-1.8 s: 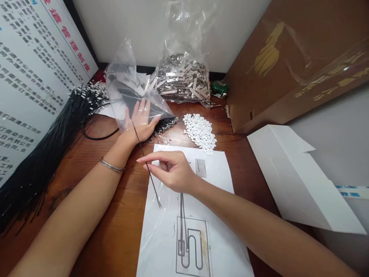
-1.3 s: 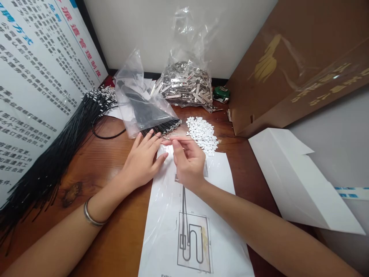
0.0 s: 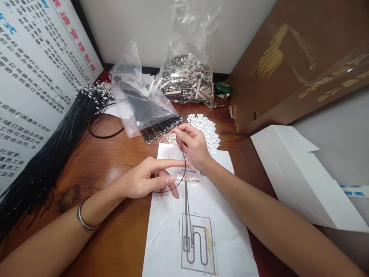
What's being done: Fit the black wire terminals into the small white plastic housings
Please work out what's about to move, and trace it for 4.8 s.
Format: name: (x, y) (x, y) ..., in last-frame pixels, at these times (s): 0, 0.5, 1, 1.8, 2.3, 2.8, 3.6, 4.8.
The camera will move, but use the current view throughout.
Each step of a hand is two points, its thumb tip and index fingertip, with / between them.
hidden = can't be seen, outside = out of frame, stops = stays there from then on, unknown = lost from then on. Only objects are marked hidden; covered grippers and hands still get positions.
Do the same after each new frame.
thin black wire: (183, 176) (162, 198) (151, 189) (152, 190) (153, 191) (160, 192) (152, 195) (145, 199)
left hand: (177, 180)/(190, 169) (177, 193)/(194, 198) (176, 160)/(180, 164) (174, 153)/(178, 160) (172, 151)/(166, 155) (174, 156)/(169, 160) (175, 163)/(177, 158) (173, 151)/(166, 161)
right hand: (173, 129)/(172, 133) (168, 137)/(167, 140) (171, 133)/(165, 136) (165, 140)/(161, 145) (167, 139)/(166, 143) (168, 138)/(169, 143) (168, 136)/(172, 142) (164, 141)/(159, 146)

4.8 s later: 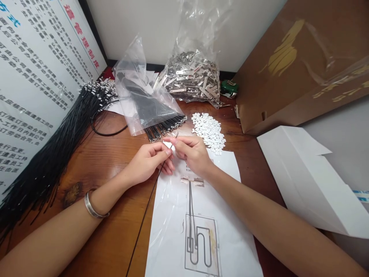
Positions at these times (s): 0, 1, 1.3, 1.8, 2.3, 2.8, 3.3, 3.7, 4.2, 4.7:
thin black wire: (149, 198) (148, 201) (146, 202) (146, 204) (145, 206) (143, 203) (141, 201) (141, 202) (139, 203) (133, 204)
small white plastic housing: hidden hidden hidden hidden (192, 130) (164, 140) (169, 145) (170, 144) (171, 146) hidden
left hand: (179, 150)/(170, 159) (177, 148)/(171, 157) (177, 149)/(171, 157) (173, 150)/(174, 148) (174, 147)/(172, 150) (170, 138)/(166, 146) (177, 146)/(166, 154) (175, 144)/(167, 154) (174, 150)/(172, 161) (173, 151)/(172, 162)
right hand: (170, 139)/(164, 145) (168, 142)/(161, 143) (177, 130)/(169, 129) (199, 132)/(192, 131) (192, 130)/(190, 132) (167, 142)/(166, 143) (170, 142)/(178, 155) (170, 142)/(176, 155) (171, 142)/(179, 158) (171, 143)/(177, 159)

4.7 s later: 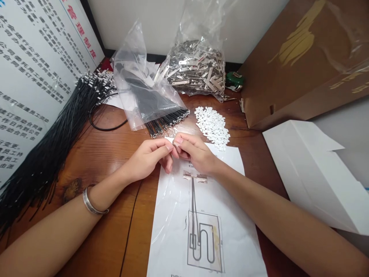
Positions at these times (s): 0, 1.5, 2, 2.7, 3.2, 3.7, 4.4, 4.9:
left hand: (177, 147)/(175, 159) (173, 150)/(173, 159) (170, 150)/(172, 159) (171, 151)/(172, 159) (170, 151)/(171, 159) (170, 149)/(172, 157) (172, 149)/(172, 157) (172, 147)/(170, 153)

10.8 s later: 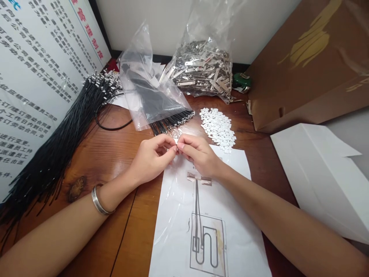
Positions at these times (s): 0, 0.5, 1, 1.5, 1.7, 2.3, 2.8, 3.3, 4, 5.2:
thin black wire: (133, 204) (133, 205) (132, 205) (160, 154) (148, 162) (65, 141) hidden hidden hidden hidden
left hand: (178, 147)/(178, 149) (179, 145)/(177, 150) (181, 146)/(177, 156) (173, 148)/(178, 159) (173, 143)/(172, 145) (96, 95)/(99, 111) (96, 93)/(109, 105) (95, 92)/(103, 99) (146, 135)/(151, 132) (152, 136)/(146, 136)
right hand: (177, 143)/(183, 153) (177, 143)/(182, 154) (176, 141)/(183, 156) (202, 115)/(205, 126) (202, 114)/(205, 126) (211, 107)/(200, 124) (207, 108)/(196, 126) (188, 123)/(190, 133) (178, 134)/(180, 141) (177, 136)/(179, 143)

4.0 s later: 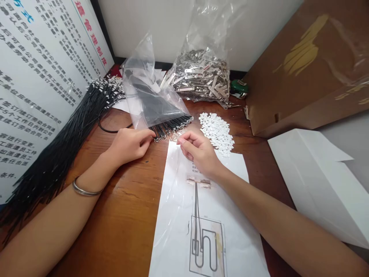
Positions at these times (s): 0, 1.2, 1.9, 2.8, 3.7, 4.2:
thin black wire: hidden hidden hidden hidden (175, 150) (206, 136)
left hand: (147, 138)/(152, 136) (153, 140)/(147, 139) (149, 140)/(146, 138) (147, 137)/(142, 138) (171, 161)/(166, 165) (157, 141)/(154, 154)
right hand: (178, 138)/(180, 145) (177, 140)/(179, 147) (175, 141)/(178, 148) (175, 142)/(177, 149) (168, 148)/(167, 127) (186, 133)/(178, 136)

